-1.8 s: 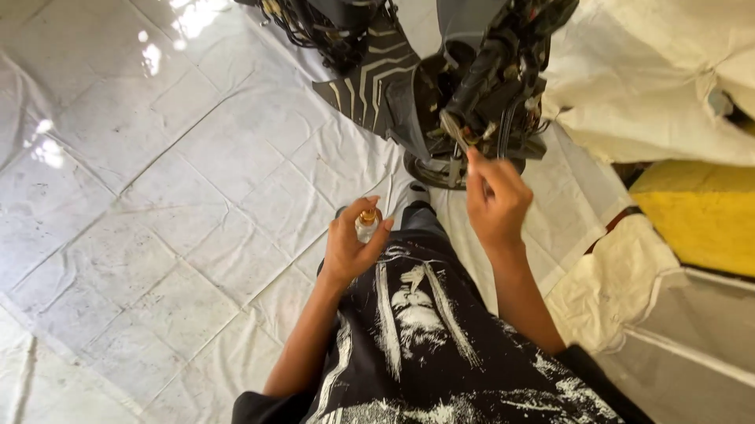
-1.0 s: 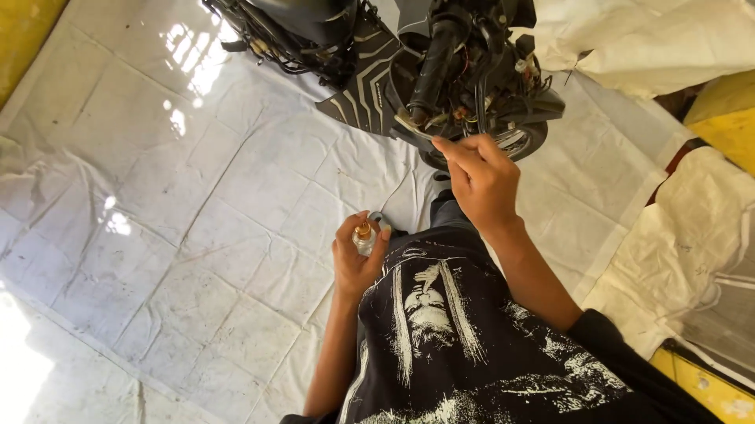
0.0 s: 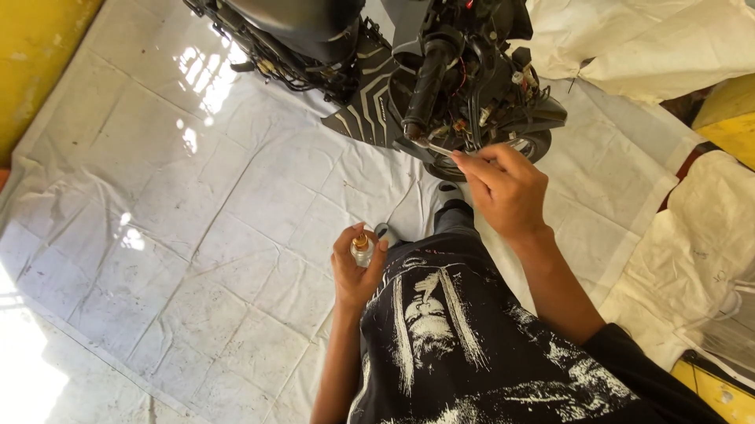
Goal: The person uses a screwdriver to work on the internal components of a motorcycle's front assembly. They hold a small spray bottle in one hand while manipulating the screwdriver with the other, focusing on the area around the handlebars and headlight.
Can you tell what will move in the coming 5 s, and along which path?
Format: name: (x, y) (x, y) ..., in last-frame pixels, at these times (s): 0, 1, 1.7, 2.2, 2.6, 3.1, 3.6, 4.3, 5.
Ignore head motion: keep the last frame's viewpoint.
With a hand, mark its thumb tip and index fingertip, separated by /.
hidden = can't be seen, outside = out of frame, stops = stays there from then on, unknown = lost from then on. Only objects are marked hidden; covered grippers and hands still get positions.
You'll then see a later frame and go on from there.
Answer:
small clear spray bottle with gold cap: (362, 249) (425, 174) (447, 132) (437, 116) (429, 132) (435, 145) (457, 153) (483, 155) (487, 154)
slim gray screwdriver-like tool: (442, 151) (440, 85) (450, 47) (475, 50) (459, 49) (484, 60) (466, 47) (496, 44) (483, 73)
left hand: (385, 240)/(362, 224) (443, 157)/(425, 151) (463, 118)/(438, 103) (458, 104)/(428, 88) (444, 123)/(409, 102) (440, 135)/(408, 125) (471, 145)/(444, 125) (501, 146)/(478, 128) (504, 142)/(483, 126)
right hand: (465, 155)/(455, 157) (472, 97)/(458, 95) (474, 49)/(469, 50) (505, 52)/(496, 58) (488, 54)/(472, 58) (513, 66)/(504, 69) (493, 52)/(482, 58) (519, 54)/(519, 66) (506, 74)/(509, 85)

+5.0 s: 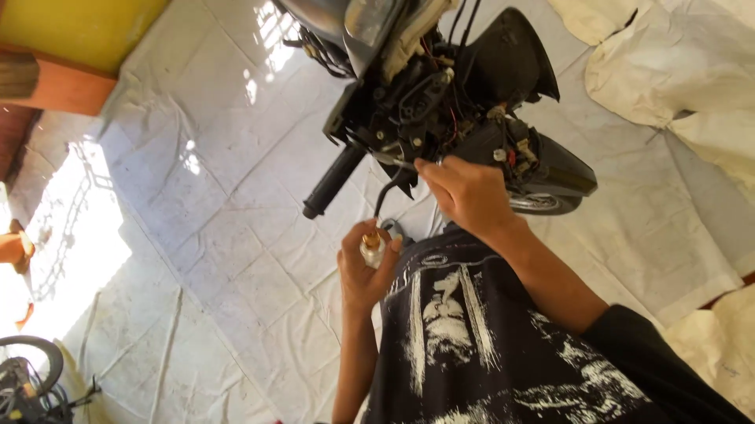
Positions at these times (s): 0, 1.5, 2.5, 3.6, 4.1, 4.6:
small clear spray bottle with gold cap: (372, 247) (374, 242) (365, 237) (294, 211) (308, 194) (307, 203)
slim gray screwdriver-like tool: (403, 164) (406, 153) (396, 169) (386, 141) (396, 128) (399, 133)
left hand: (398, 238)/(376, 222) (399, 232)/(373, 217) (389, 222)/(362, 207) (319, 215)/(301, 180) (323, 203)/(317, 160) (321, 211)/(313, 174)
right hand: (426, 171)/(429, 181) (425, 170)/(422, 172) (412, 178)/(410, 176) (398, 160)/(392, 149) (396, 161)/(402, 146) (401, 168)/(404, 157)

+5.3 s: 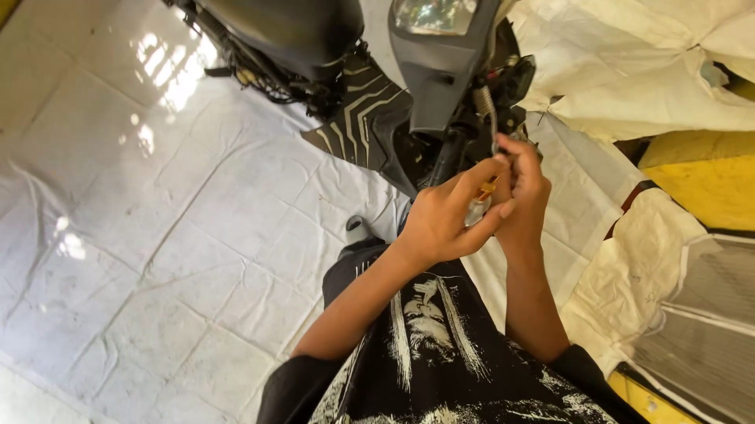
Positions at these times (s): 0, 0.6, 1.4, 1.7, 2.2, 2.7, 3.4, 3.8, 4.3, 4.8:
small clear spray bottle with gold cap: (479, 203) (479, 206) (466, 193) (469, 194) (465, 196) (464, 195) (466, 197) (463, 196) (462, 200) (465, 202)
slim gray screwdriver-like tool: (492, 121) (495, 132) (481, 134) (485, 131) (484, 134) (486, 153) (478, 143) (488, 140) (482, 139) (486, 128)
left hand: (508, 207)/(503, 162) (496, 207)/(500, 171) (478, 200)/(483, 161) (488, 204)/(488, 163) (481, 206)/(478, 166) (476, 203)/(477, 169) (483, 205)/(480, 167) (478, 204)/(475, 168) (480, 207)/(480, 172) (483, 208)/(479, 175)
right hand: (503, 159)/(498, 138) (499, 158)/(493, 149) (473, 161)/(478, 155) (473, 163)/(480, 156) (480, 164)/(484, 155) (484, 175)/(487, 166) (472, 170)/(473, 158) (483, 163)/(483, 154) (471, 168)/(477, 160) (471, 157)/(485, 149)

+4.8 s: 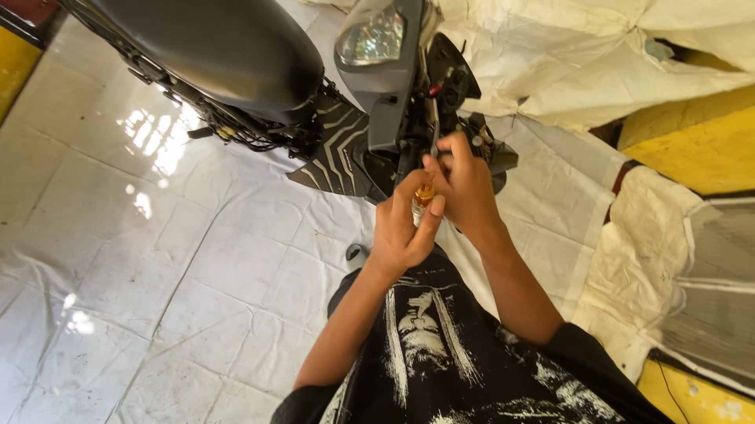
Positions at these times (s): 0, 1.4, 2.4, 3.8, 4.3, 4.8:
slim gray screwdriver-like tool: (435, 132) (424, 127) (417, 124) (425, 123) (428, 105) (446, 93)
right hand: (427, 160)/(439, 150) (443, 125)/(462, 146) (445, 125)/(459, 149) (444, 125)/(457, 129) (446, 94)/(447, 101) (461, 76)/(470, 70)

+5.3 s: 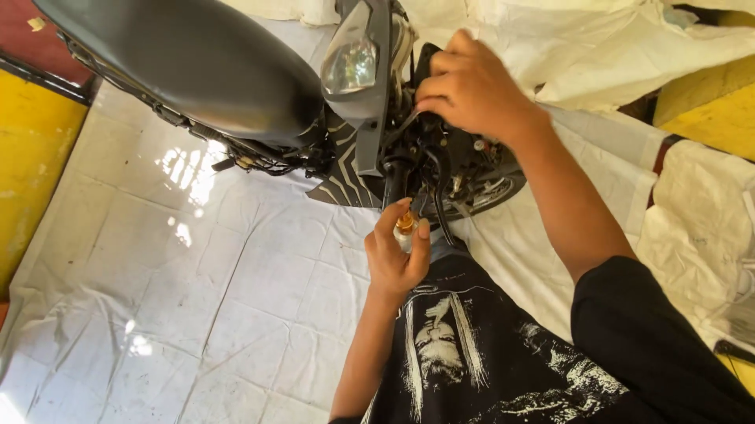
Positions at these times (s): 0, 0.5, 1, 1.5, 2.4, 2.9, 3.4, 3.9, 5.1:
small clear spray bottle with gold cap: (405, 230) (397, 216) (403, 226) (408, 228) (406, 228) (405, 231) (405, 224) stops
slim gray screwdriver-like tool: (409, 120) (407, 119) (415, 102) (410, 110) (412, 103) (411, 108) (410, 88) stops
left hand: (423, 225)/(401, 203) (409, 206)/(384, 191) (404, 211)/(377, 202) (392, 214)/(364, 208) (388, 216)/(361, 209) (386, 217)/(358, 216) (397, 207)/(380, 198) (416, 207)/(391, 194) (418, 203)/(395, 191)
right hand: (415, 108)/(424, 101) (412, 102)/(415, 87) (421, 84)/(428, 70) (415, 85)/(415, 77) (417, 85)/(421, 78) (412, 92)/(419, 85) (415, 76)/(423, 66) stops

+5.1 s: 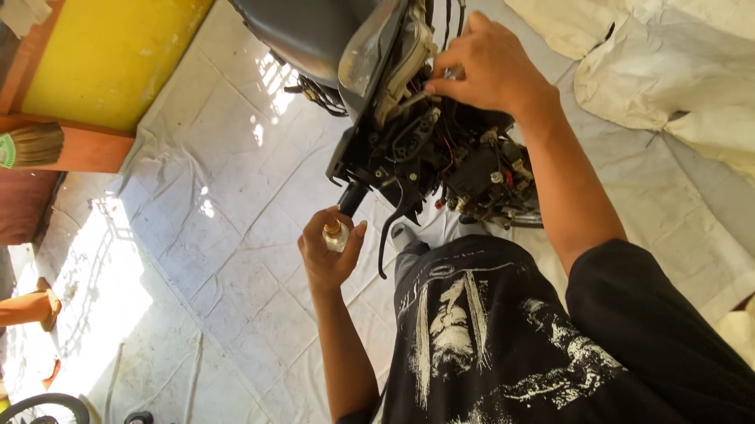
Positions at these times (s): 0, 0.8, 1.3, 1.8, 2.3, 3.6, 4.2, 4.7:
small clear spray bottle with gold cap: (335, 236) (327, 239) (334, 242) (333, 243) (321, 244) (325, 245) (331, 242) (335, 243)
slim gray screwdriver-like tool: (415, 99) (394, 127) (400, 118) (395, 130) (389, 132) (392, 123) (406, 117) (413, 110)
left hand: (361, 223)/(334, 208) (351, 224)/(321, 214) (358, 229)/(332, 220) (354, 233)/(338, 214) (342, 234)/(326, 215) (346, 239)/(329, 218) (356, 232)/(328, 216) (360, 228)/(331, 225)
right hand: (426, 89)/(441, 76) (422, 117)/(438, 119) (418, 114)/(444, 112) (409, 122)/(436, 137) (402, 125)/(426, 133) (408, 121)/(428, 126) (422, 113)/(437, 111) (427, 105)/(438, 98)

